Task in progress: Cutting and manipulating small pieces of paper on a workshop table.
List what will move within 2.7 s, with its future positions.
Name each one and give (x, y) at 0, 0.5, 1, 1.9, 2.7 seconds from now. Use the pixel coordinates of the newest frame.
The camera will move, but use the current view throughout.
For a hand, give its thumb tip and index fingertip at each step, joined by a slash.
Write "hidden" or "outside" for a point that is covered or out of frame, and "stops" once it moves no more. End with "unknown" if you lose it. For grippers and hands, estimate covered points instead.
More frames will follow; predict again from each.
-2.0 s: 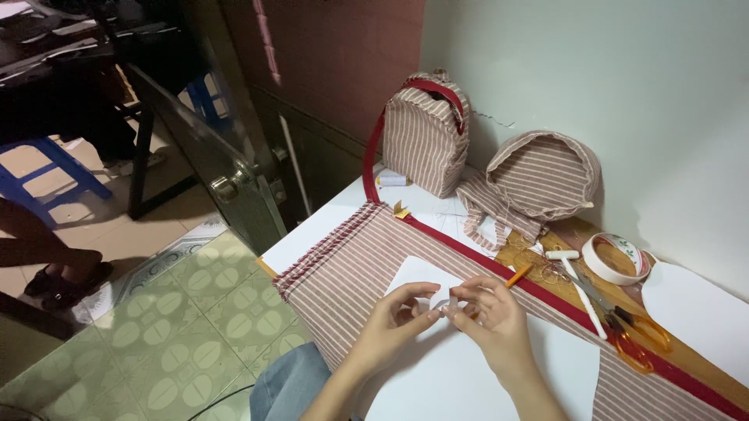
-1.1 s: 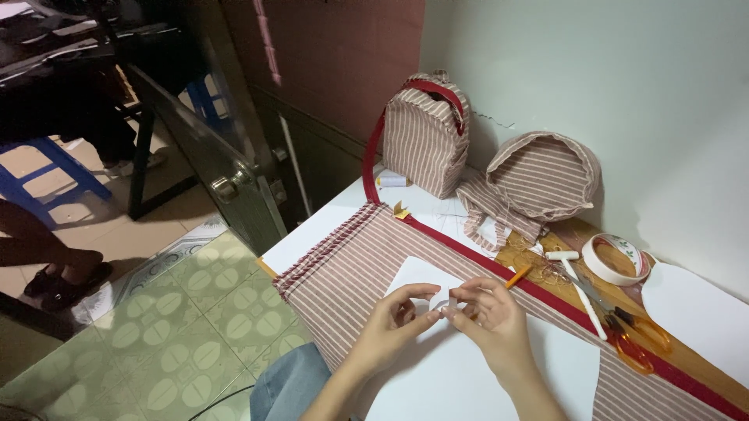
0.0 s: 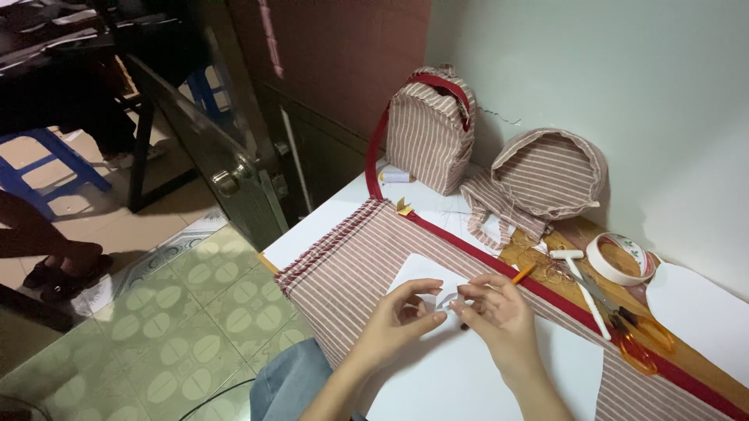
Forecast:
left hand: (443, 315)/(443, 287) (444, 310)/(444, 288) (432, 300)/(434, 278) (434, 306)/(442, 282) (434, 307)/(441, 281)
right hand: (453, 310)/(472, 282) (451, 311)/(468, 286) (459, 301)/(461, 276) (453, 308)/(450, 276) (445, 313)/(438, 287)

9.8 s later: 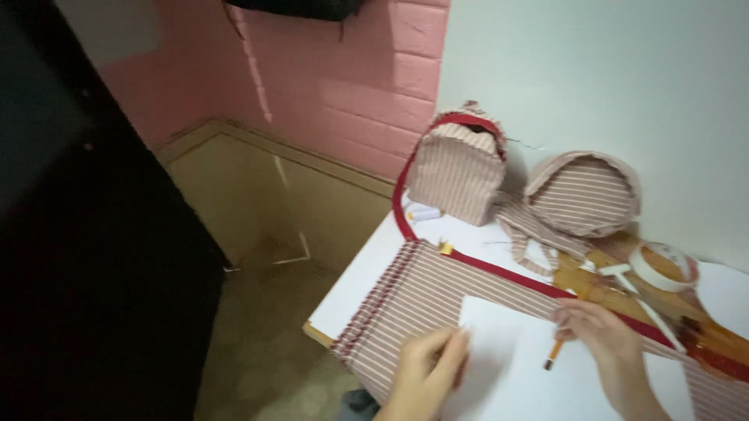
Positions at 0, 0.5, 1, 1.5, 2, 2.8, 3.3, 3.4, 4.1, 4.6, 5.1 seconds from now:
small folded white paper piece: hidden (566, 311) (566, 303) (563, 303) stops
left hand: (466, 332)/(460, 376) (561, 303)/(559, 288) (569, 308)/(567, 289) (568, 310)/(569, 290) (568, 315)/(564, 288) (566, 313)/(565, 288) (564, 313)/(562, 285) (561, 312)/(561, 285) (561, 315)/(561, 286) (566, 310)/(562, 285) (558, 303)/(560, 288)
right hand: (573, 320)/(560, 311) (572, 319)/(561, 298) (571, 315)/(564, 296) (570, 315)/(570, 289) (568, 318)/(569, 291) (571, 320)/(572, 288) (572, 318)/(576, 295) (570, 318)/(569, 297) (570, 319)/(572, 287) (566, 322)/(566, 289) (560, 328)/(563, 289)

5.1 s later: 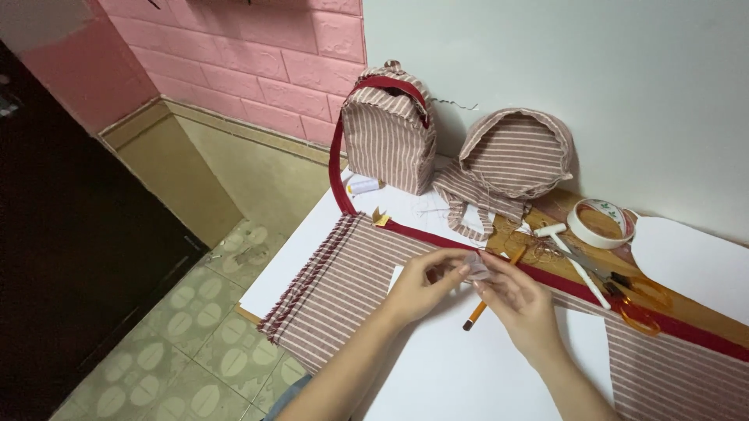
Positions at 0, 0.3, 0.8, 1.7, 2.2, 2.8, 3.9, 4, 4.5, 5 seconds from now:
left hand: (469, 269)/(477, 253) (465, 266)/(479, 258) (469, 265)/(475, 248) (471, 275)/(474, 252) (474, 280)/(478, 258) (480, 294)/(476, 261) stops
right hand: (476, 293)/(483, 254) (477, 288)/(480, 258) (471, 289)/(483, 264) (480, 282)/(487, 264) (481, 285)/(489, 262) (482, 286)/(496, 263) (480, 284)/(490, 255) stops

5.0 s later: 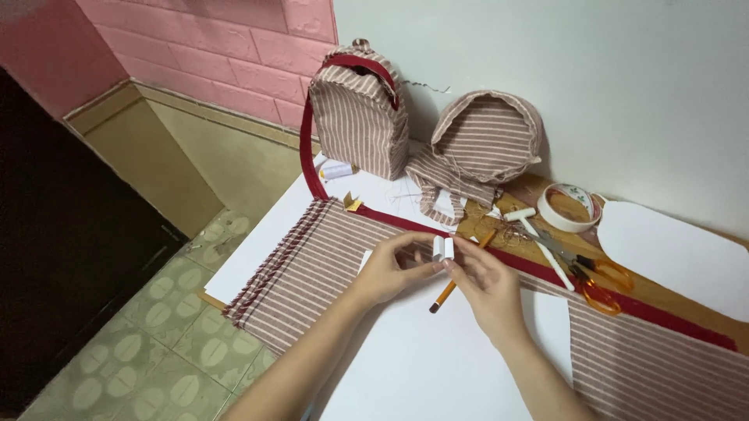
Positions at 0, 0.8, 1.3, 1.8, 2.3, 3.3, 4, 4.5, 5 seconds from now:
small folded white paper piece: (442, 249) (442, 250) (444, 254) (451, 255) (445, 256) (384, 211) (380, 211) (385, 211) (393, 215)
orange-handled scissors: (578, 265) (578, 265) (578, 265) (578, 265) (578, 265) (573, 262) (489, 241) (441, 285) (441, 287)
left hand: (444, 273)/(441, 241) (442, 266)/(445, 249) (437, 266)/(442, 240) (447, 278)/(449, 244) (443, 265)/(446, 247) (375, 214)/(378, 212) (374, 212)/(379, 202) (381, 211)/(384, 204) (385, 215)/(389, 210)
right hand: (443, 268)/(454, 240) (445, 269)/(453, 238) (460, 259)/(454, 237) (451, 270)/(455, 242) (453, 271)/(454, 250) (594, 289)/(584, 255) (479, 281)/(475, 245) (445, 310)/(439, 276) (439, 307)/(434, 277)

